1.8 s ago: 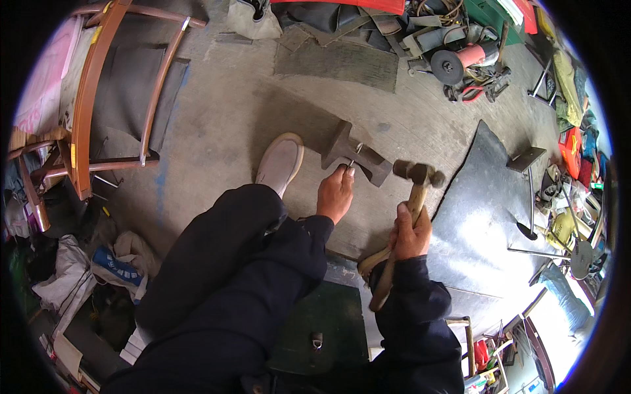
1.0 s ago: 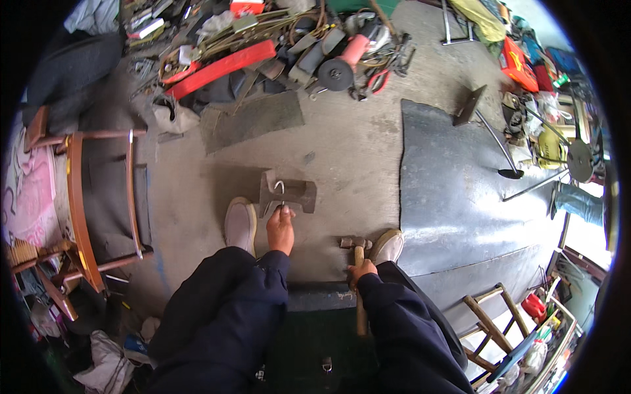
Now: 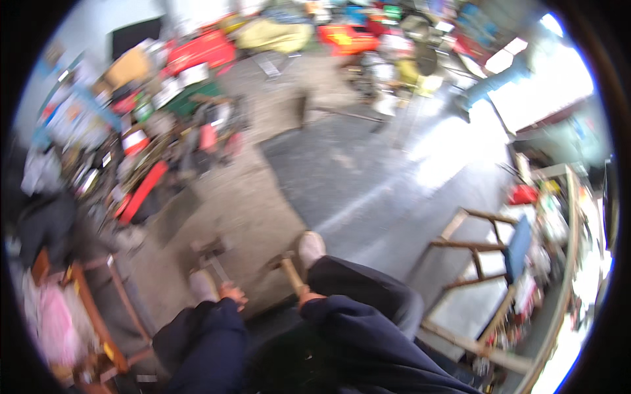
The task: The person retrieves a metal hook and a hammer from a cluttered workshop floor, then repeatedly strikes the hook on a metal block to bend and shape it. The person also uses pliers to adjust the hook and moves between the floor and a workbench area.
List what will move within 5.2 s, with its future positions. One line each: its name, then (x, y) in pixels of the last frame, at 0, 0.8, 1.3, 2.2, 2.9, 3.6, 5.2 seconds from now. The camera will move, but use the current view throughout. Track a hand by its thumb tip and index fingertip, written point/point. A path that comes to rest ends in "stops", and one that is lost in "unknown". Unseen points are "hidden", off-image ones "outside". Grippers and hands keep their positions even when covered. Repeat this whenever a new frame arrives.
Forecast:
left hand: (228, 280)/(238, 287) (218, 238)/(218, 234) (244, 253)/(243, 243) (225, 260)/(225, 254) (235, 304)/(236, 301) (257, 335)/(257, 328) (546, 273)/(546, 270)
right hand: (299, 298)/(306, 289) (374, 320)/(376, 308) (393, 336)/(392, 330) (406, 334)/(414, 323) (418, 315)/(427, 304) (384, 336)/(385, 331) (462, 321)/(450, 322)

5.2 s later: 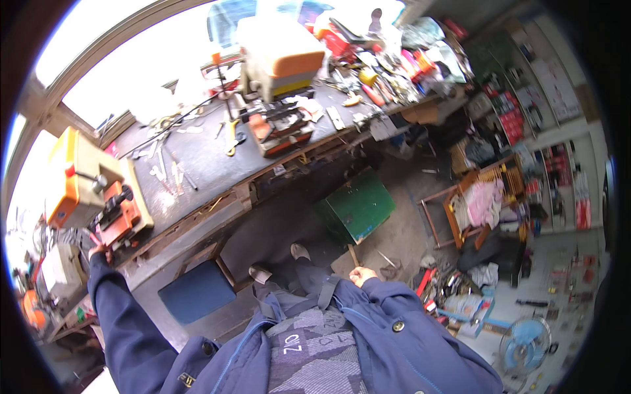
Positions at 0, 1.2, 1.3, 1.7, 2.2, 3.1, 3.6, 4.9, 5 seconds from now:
red-handled pliers: (96, 240) (282, 304) (289, 302) (323, 316) (369, 323) (429, 277) (456, 266) (399, 268) (399, 269)
left hand: (101, 241)/(104, 246) (302, 305)/(302, 298) (314, 299)/(313, 294) (346, 304)/(342, 302) (380, 308)/(381, 307) (425, 274)/(419, 272) (454, 267)/(448, 266) (398, 263)/(395, 261) (398, 264)/(395, 262)
right hand: (350, 277)/(351, 274) (280, 268)/(257, 263) (285, 281)/(261, 277) (321, 320)/(305, 321) (372, 327)/(358, 330) (370, 290)/(363, 296) (366, 282)/(359, 285) (376, 265)/(373, 268) (378, 266)/(375, 270)

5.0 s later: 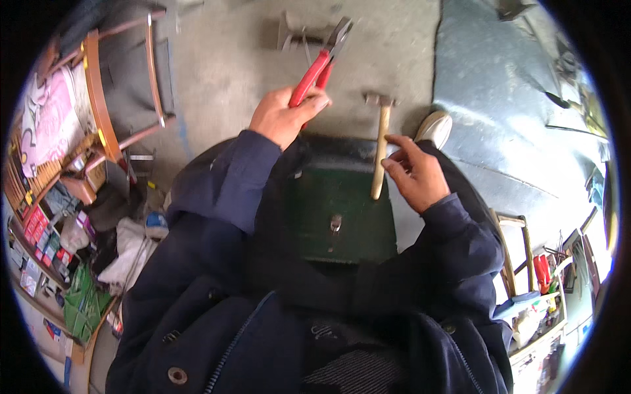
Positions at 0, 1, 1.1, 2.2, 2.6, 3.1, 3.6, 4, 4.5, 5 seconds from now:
thin metal hook: (307, 49) (307, 49) (307, 49) (307, 49) (307, 49) (300, 52) (292, 56) (296, 47) (288, 42) (222, 21)
red-handled pliers: (320, 67) (339, 229) (340, 227) (237, 160) (115, 23) (142, 33) (154, 35) (168, 26) stops
left hand: (319, 101)/(322, 103) (331, 256)/(345, 250) (331, 253)/(343, 248) (261, 188)/(270, 174) (137, 23)/(148, 3) (161, 33)/(161, 19) (171, 42)/(169, 27) (185, 43)/(182, 28) (189, 36)/(191, 22) (187, 38)/(189, 25)
right hand: (391, 164)/(395, 141) (355, 232)/(350, 210) (351, 235)/(349, 215) (348, 197)/(359, 170) (358, 167)/(357, 154) (324, 74)/(335, 59) (317, 78)/(312, 80) (315, 77)/(314, 79) (311, 84)/(319, 79) (325, 32)/(327, 31)

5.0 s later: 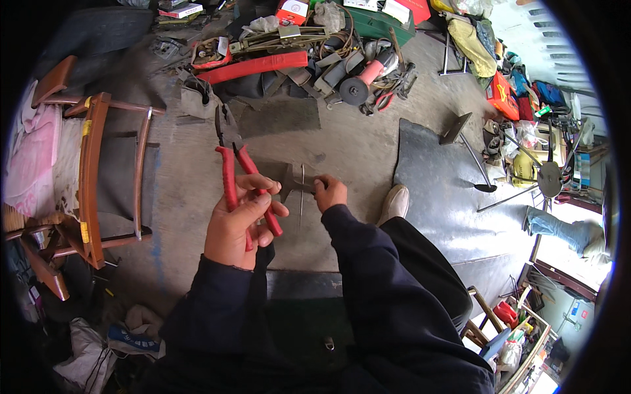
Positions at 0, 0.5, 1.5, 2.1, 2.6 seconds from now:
thin metal hook: (302, 195) (297, 182) (375, 123) (537, 390) (533, 299)
red-handled pliers: (239, 167) (244, 171) (284, 168) (395, 193) (363, 175)
left hand: (263, 197)/(264, 183) (270, 205)/(271, 195) (308, 208)/(312, 198) (405, 222)/(399, 223) (373, 187)/(370, 198)
right hand: (315, 182)/(315, 180) (301, 162)/(308, 167) (385, 99)/(375, 104) (408, 220)/(394, 225) (381, 222)/(372, 214)

